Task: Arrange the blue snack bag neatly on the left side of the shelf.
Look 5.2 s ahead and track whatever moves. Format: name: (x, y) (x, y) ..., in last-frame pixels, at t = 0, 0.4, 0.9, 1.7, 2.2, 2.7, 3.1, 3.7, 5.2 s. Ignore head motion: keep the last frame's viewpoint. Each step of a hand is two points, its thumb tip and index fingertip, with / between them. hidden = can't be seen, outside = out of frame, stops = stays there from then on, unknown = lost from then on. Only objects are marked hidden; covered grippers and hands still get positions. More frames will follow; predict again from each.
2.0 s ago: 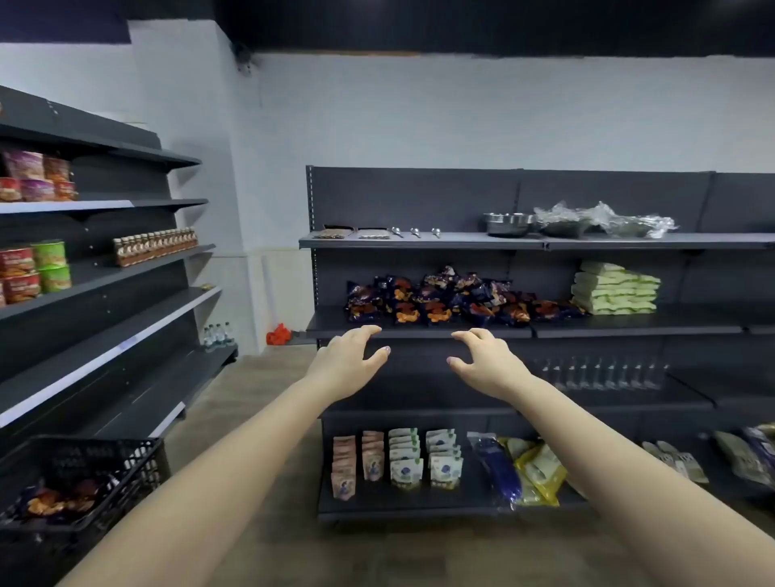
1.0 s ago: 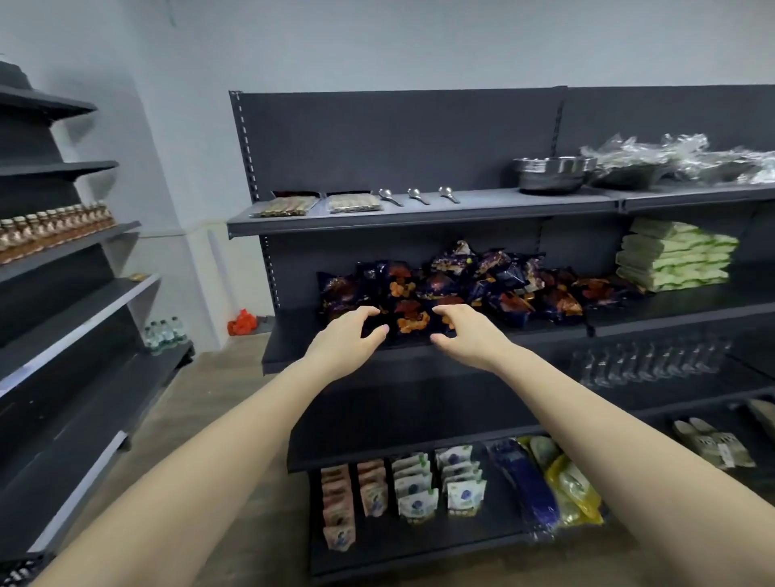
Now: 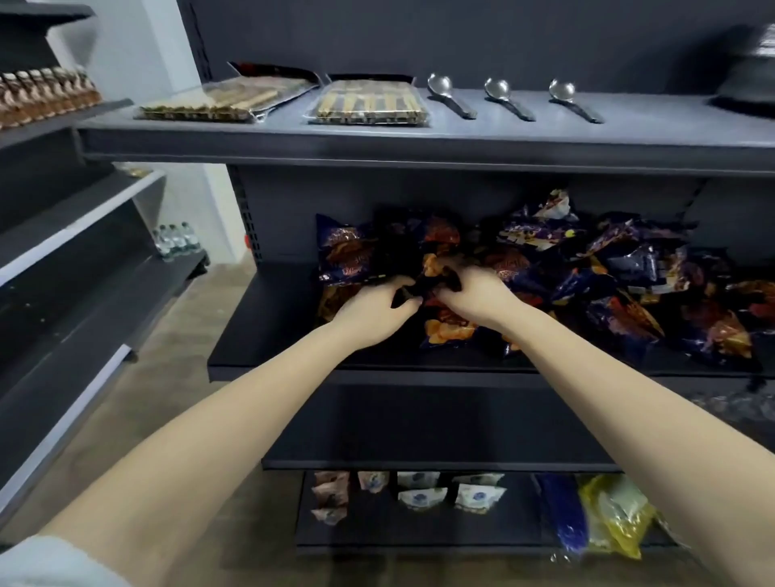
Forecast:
blue snack bag: hidden (341, 264) (346, 254) (339, 282) (357, 307) (364, 276) (317, 260) (250, 227) (274, 241)
left hand: (419, 296)/(412, 276) (371, 259)/(371, 241) (332, 284)/(311, 271) (325, 316)/(312, 297) (339, 253)/(325, 232) (357, 269)/(353, 244) (306, 244)/(293, 228) (219, 213)/(212, 207) (275, 283)/(289, 263)
right hand: (436, 288)/(437, 266) (396, 273)/(394, 251) (364, 298)/(392, 258) (365, 320)/(395, 276) (382, 291)/(374, 245) (387, 247)/(410, 201) (330, 278)/(327, 257) (260, 243)/(265, 233) (321, 235)/(329, 231)

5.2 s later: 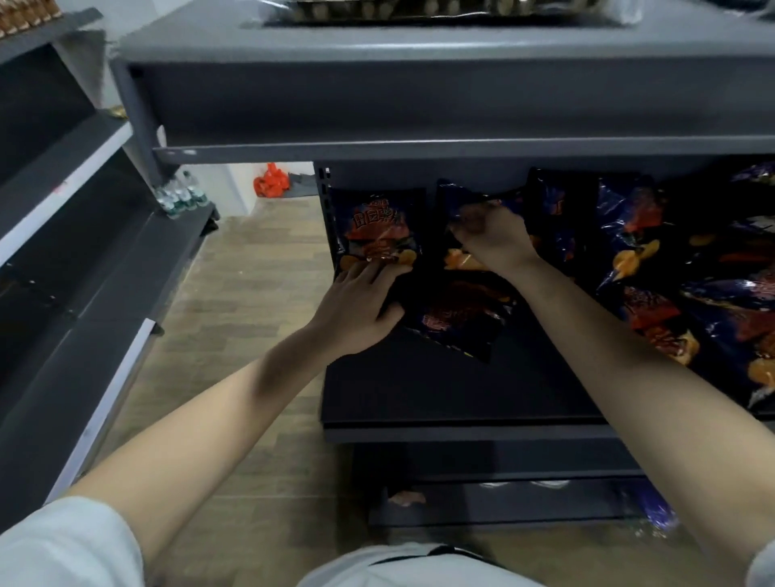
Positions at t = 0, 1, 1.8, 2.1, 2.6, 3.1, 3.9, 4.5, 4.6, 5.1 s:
blue snack bag: (460, 315) (533, 370) (523, 287) (499, 306) (416, 295) (388, 292) stops
blue snack bag: (741, 290) (741, 290) (741, 290) (741, 290) (741, 290) (741, 290) (741, 290) (741, 290) (741, 290) (774, 286)
left hand: (401, 302)/(404, 264) (507, 363)/(529, 257) (483, 255)/(469, 244) (471, 271)/(461, 253) (410, 281)/(378, 248) (390, 328)/(346, 277) (509, 291)/(497, 237) (713, 290)/(701, 246) (749, 299)/(737, 249) (733, 315)/(764, 258)
right hand: (453, 222)/(455, 211) (550, 301)/(530, 262) (532, 304)/(528, 287) (516, 287)/(499, 269) (429, 281)/(428, 262) (405, 277)/(425, 264) (532, 246)/(539, 225) outside outside (770, 324)/outside

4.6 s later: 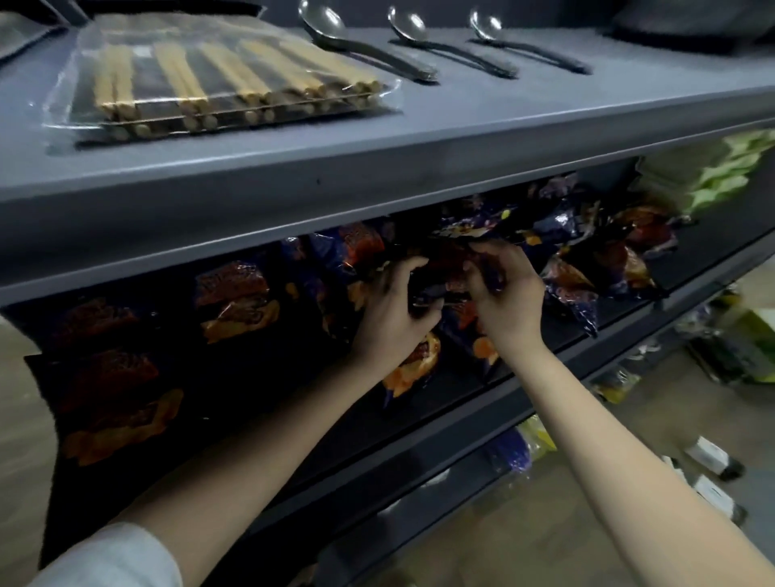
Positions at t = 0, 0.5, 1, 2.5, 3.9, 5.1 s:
blue snack bag: (443, 276) (471, 280) (474, 275) (469, 321) (130, 405) (120, 441)
left hand: (441, 300)/(423, 262) (452, 310)/(453, 260) (442, 308)/(451, 260) (415, 294)/(411, 247) (101, 464)/(26, 418) (65, 495)/(3, 447)
right hand: (472, 265)/(475, 245) (472, 311)/(481, 265) (490, 295)/(488, 271) (472, 298)/(468, 296) (164, 401)/(165, 375) (150, 413)/(188, 350)

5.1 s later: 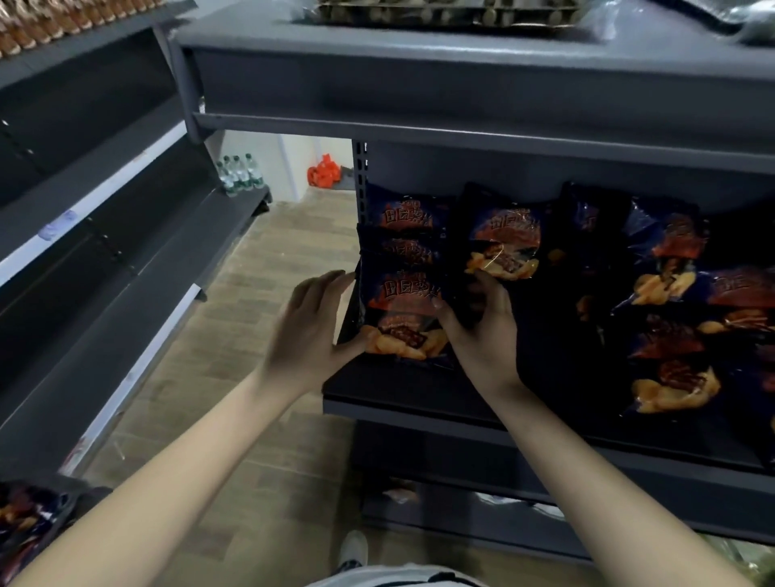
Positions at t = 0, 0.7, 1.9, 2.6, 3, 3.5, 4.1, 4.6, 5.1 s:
blue snack bag: (404, 311) (401, 294) stops
blue snack bag: (670, 366) (670, 366) (662, 386) (633, 409) (561, 398) (523, 420) (439, 415) (393, 361) (390, 353)
left hand: (374, 327)/(350, 277) (626, 337)/(616, 285) (637, 426)/(659, 360) (603, 403)/(572, 314) (549, 349)/(533, 325) (497, 372)/(493, 342) (398, 387)/(386, 355) (359, 385)/(347, 346) (358, 370)/(351, 319)
right hand: (435, 302)/(473, 268) (661, 323)/(699, 295) (678, 361)/(700, 320) (646, 399)/(667, 353) (594, 397)/(603, 352) (563, 439)/(543, 403) (464, 417)/(475, 379) (421, 356)/(433, 333) (414, 352)/(445, 313)

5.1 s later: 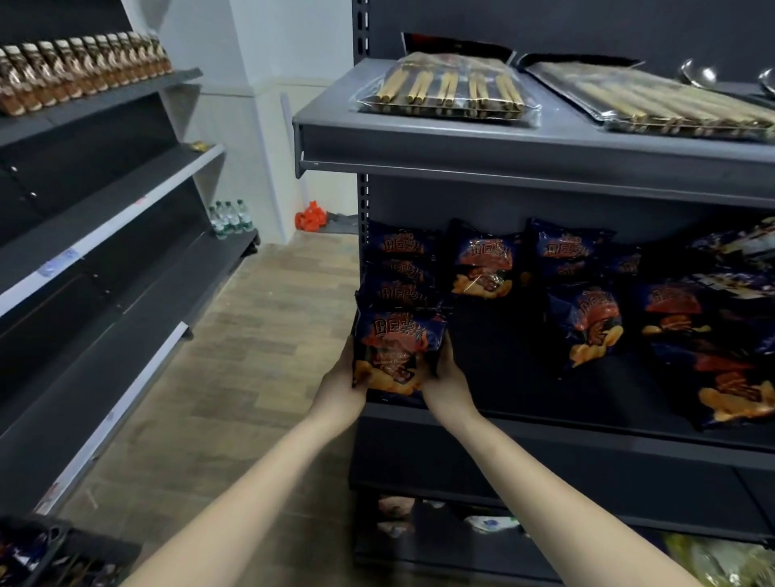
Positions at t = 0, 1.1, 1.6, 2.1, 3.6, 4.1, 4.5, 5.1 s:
blue snack bag: (589, 324) (607, 322) (599, 321) (602, 334) (504, 298) (484, 287) (498, 284) (498, 284)
blue snack bag: (567, 269) (567, 269) (567, 269) (567, 269) (567, 269) (567, 269) (567, 269) (582, 292)
left hand: (368, 369)/(361, 326) (575, 342)/(552, 284) (592, 320)/(548, 301) (573, 327)/(568, 301) (527, 398)/(497, 382) (516, 399)/(489, 392) (527, 401)/(514, 358) (572, 316)/(534, 289)
right hand: (416, 351)/(439, 320) (640, 330)/(657, 305) (598, 351)/(607, 317) (649, 327)/(664, 300) (509, 312)/(516, 313) (492, 298)/(501, 295) (512, 312)/(526, 289) (648, 355)/(657, 334)

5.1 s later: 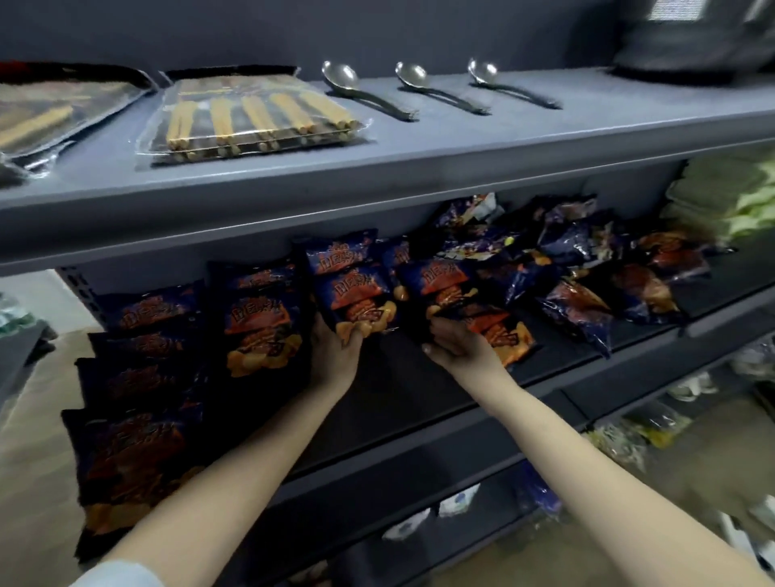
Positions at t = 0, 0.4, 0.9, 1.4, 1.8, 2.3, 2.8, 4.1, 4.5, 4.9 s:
blue snack bag: (357, 300) (370, 304) (378, 312) (357, 340) (303, 357) (276, 348) (258, 372) stops
blue snack bag: (496, 335) (496, 327) (505, 332) (495, 357) (495, 357) (495, 357) (495, 357) (500, 350) (494, 344) (490, 351)
left hand: (359, 326)/(322, 309) (371, 314)/(336, 314) (370, 316)/(346, 301) (323, 331)/(319, 324) (265, 353)/(257, 338) (291, 439)/(293, 400) (308, 464)/(314, 428) (466, 354)/(460, 323) (475, 333)/(437, 308) (472, 344)/(451, 317)
right hand: (422, 345)/(428, 318) (462, 349)/(466, 318) (443, 330)/(458, 301) (371, 353)/(372, 328) (321, 361)/(324, 335) (296, 350)/(304, 329) (286, 376)/(295, 349) (523, 336)/(531, 302) (504, 377)/(514, 334) (521, 348)/(534, 320)

